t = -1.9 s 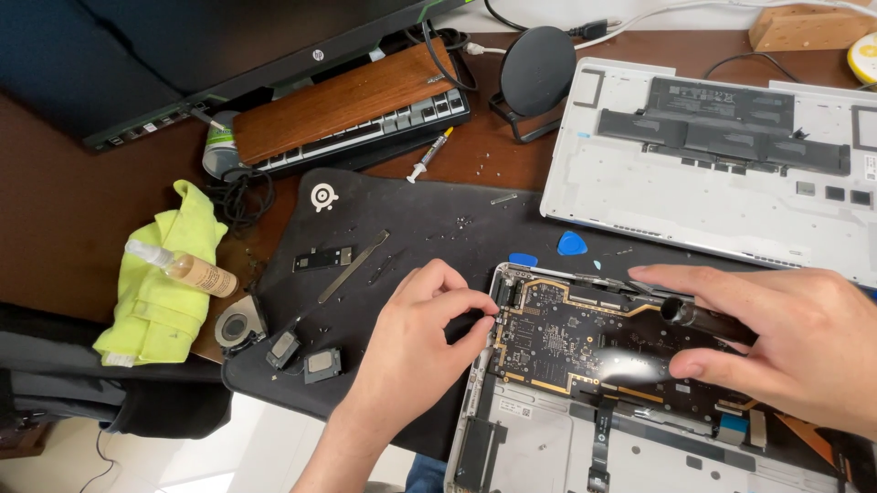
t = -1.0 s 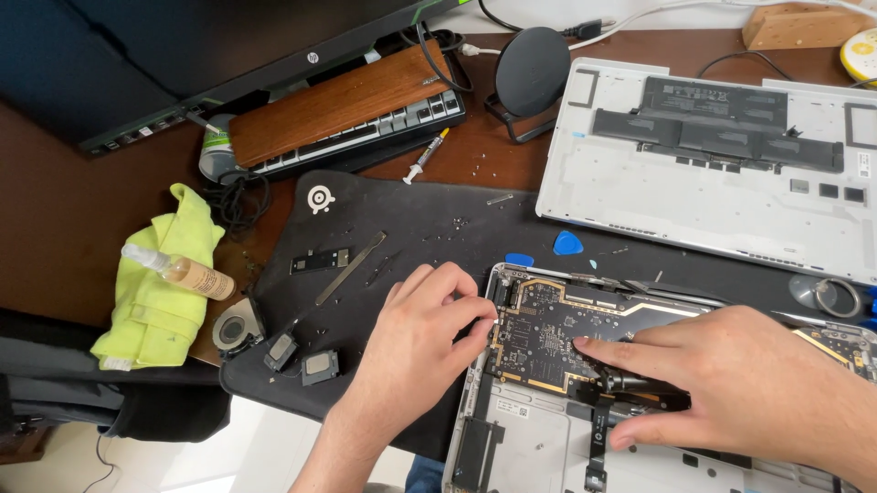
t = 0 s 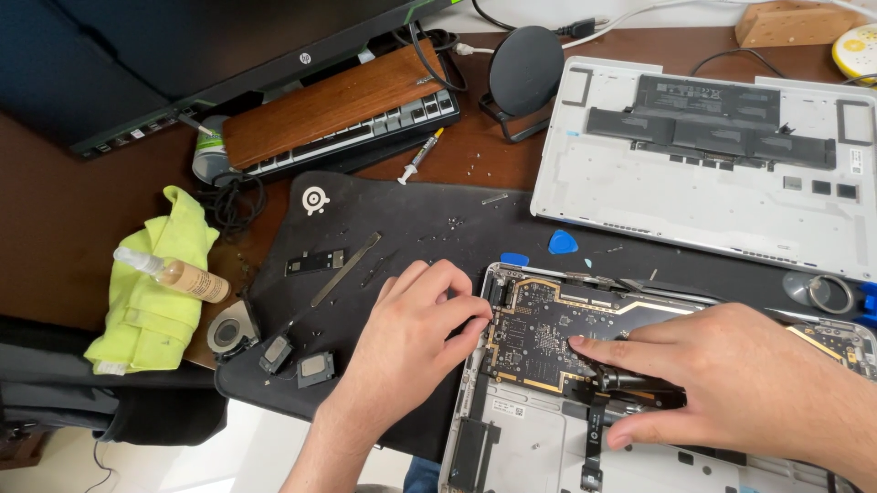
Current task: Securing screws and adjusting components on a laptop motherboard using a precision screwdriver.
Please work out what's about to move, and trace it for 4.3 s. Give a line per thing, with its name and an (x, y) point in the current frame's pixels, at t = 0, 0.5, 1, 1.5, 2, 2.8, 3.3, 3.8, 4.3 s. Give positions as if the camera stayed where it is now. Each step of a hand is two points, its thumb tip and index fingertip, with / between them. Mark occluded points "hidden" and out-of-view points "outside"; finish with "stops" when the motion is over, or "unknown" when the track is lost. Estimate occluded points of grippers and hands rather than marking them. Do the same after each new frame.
left hand: (477, 317)/(482, 322) (474, 318)/(473, 325) (467, 315)/(468, 329) (480, 315)/(475, 322) (459, 310)/(473, 326) (471, 313)/(467, 329) (474, 315)/(472, 327) stops

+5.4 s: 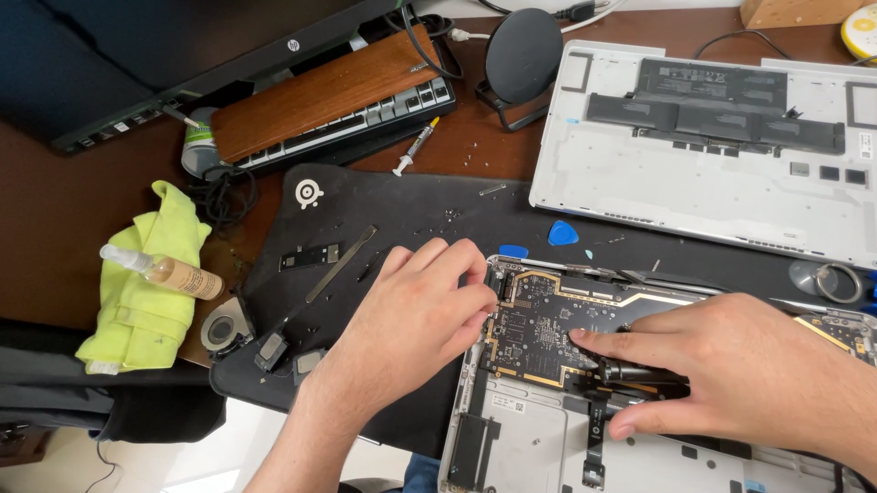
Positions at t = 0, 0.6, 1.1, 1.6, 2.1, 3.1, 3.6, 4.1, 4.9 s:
left hand: (480, 305)/(471, 317) (482, 305)/(469, 319) (477, 306)/(470, 317) (473, 305)/(458, 321) (480, 309)/(466, 317) (478, 306)/(481, 306) (484, 310)/(479, 299) (474, 313)/(478, 316) (481, 311)/(473, 323)

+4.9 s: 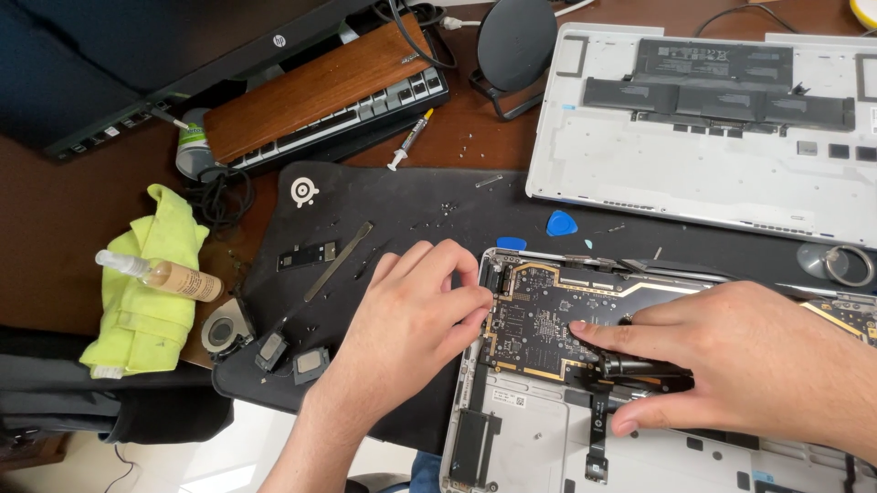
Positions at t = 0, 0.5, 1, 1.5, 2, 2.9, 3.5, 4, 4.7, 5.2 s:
black precision screwdriver: (650, 370) (650, 369) (653, 369) (653, 370) (653, 367) (653, 364) (765, 265) (772, 187) (797, 170) (806, 174)
left hand: (479, 304)/(471, 316) (474, 316)/(471, 315) (490, 332)/(495, 314) (485, 332)/(487, 317) (486, 337)/(488, 315) (512, 342)/(494, 318) (470, 354)/(482, 338) (473, 369)/(480, 342) (470, 372)/(485, 345) (468, 359)/(483, 344)
right hand: (618, 431)/(580, 333) (619, 428)/(581, 331) (621, 427)/(580, 331) (621, 430)/(582, 332) (622, 428)/(582, 329) (619, 425)/(582, 326) (797, 189)/(709, 133) (860, 201)/(766, 162) outside/(811, 152) outside/(817, 159)

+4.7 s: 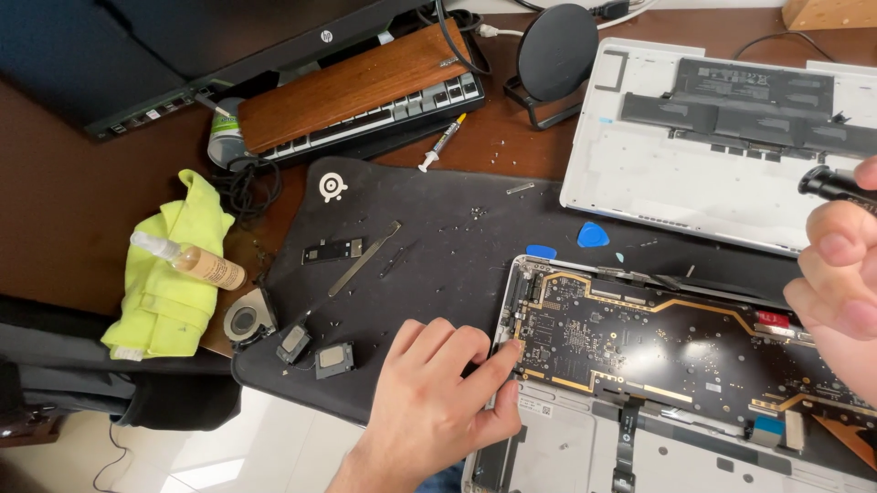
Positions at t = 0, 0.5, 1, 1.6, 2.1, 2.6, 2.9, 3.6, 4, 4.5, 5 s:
black precision screwdriver: (850, 194) (860, 199) (860, 201) (863, 197) (867, 197) (869, 198) (871, 198) (873, 202) outside outside outside
left hand: (501, 374)/(518, 348) (499, 361)/(516, 347) (501, 344)/(508, 342) (498, 343)/(499, 349) (493, 349)/(507, 347) (494, 358)/(512, 356) (477, 367)/(511, 346) (475, 362)/(512, 348) (507, 362)/(513, 354) (483, 363)/(518, 347) (474, 365)/(514, 342)

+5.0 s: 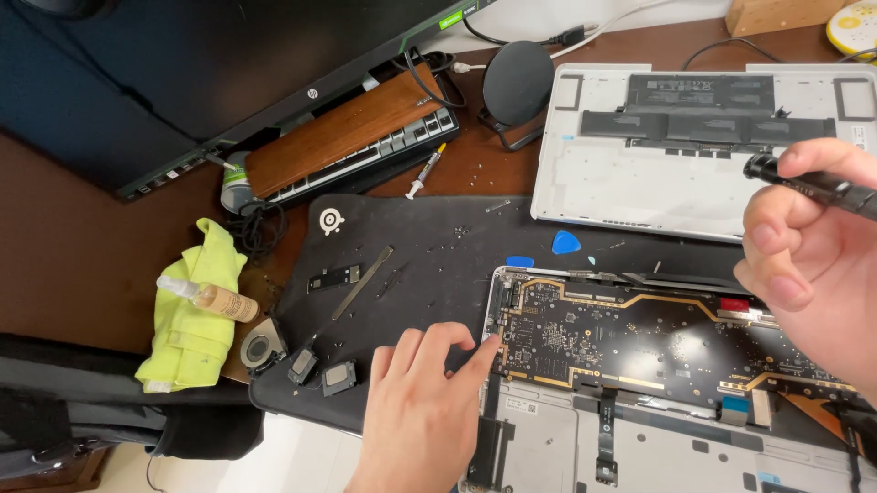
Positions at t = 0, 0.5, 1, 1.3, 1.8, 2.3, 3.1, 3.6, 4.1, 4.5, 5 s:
black precision screwdriver: (825, 188) (815, 180) (832, 183) (861, 188) (765, 162) (653, 227) (627, 218) (606, 214) stops
left hand: (460, 370)/(495, 345) (453, 357)/(472, 331) (526, 403)/(515, 372) (538, 410)/(520, 372) (556, 260)/(575, 247) (560, 263)/(569, 273) (557, 267)/(573, 259) (550, 262)/(553, 274) (555, 269)/(555, 275) (557, 272)/(553, 280) (554, 277)/(551, 282)
right hand: (873, 177)/(784, 169) (859, 184)/(802, 180) (864, 171)/(823, 202) outside/(825, 186) (698, 232)/(676, 221) (629, 277)/(608, 264) (602, 274)/(596, 271) (598, 278)/(593, 278) stops

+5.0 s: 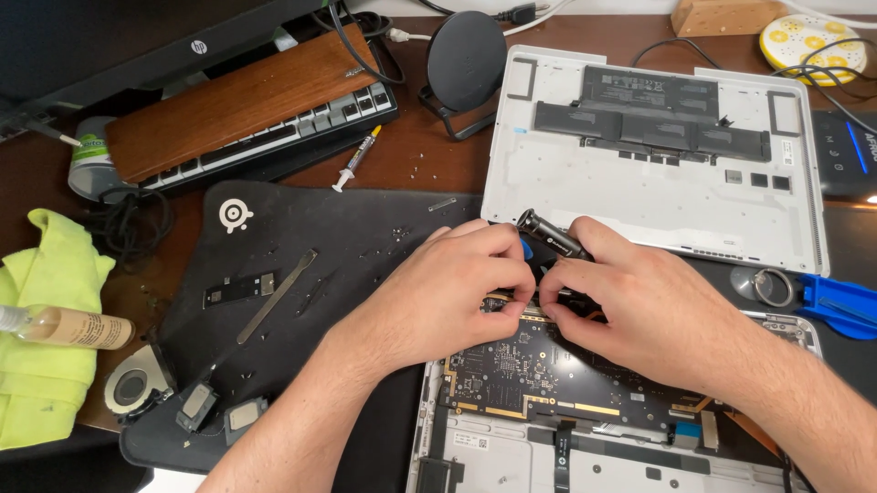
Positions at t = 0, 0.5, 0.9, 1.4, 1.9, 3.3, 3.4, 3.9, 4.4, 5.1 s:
black precision screwdriver: (562, 242) (563, 240) (561, 242) (560, 249) (557, 257) (560, 252) (559, 252) (562, 252) (565, 262) (585, 283)
left hand: (511, 309)/(508, 316) (511, 304)/(506, 311) (514, 305)/(507, 316) (513, 307)/(504, 315) (509, 310)/(504, 322) (511, 313)/(512, 328) (512, 312)/(513, 329) (515, 312)/(515, 327) (514, 319)/(519, 328) (503, 335)/(529, 336)
right hand: (557, 309)/(554, 307) (551, 306)/(551, 304) (549, 309)/(550, 306) (555, 321)/(552, 311) (551, 316)/(555, 312) (555, 311)/(555, 313) (555, 311)/(555, 313) (556, 314)/(555, 316) (558, 323)/(559, 323) (603, 327)/(556, 315)

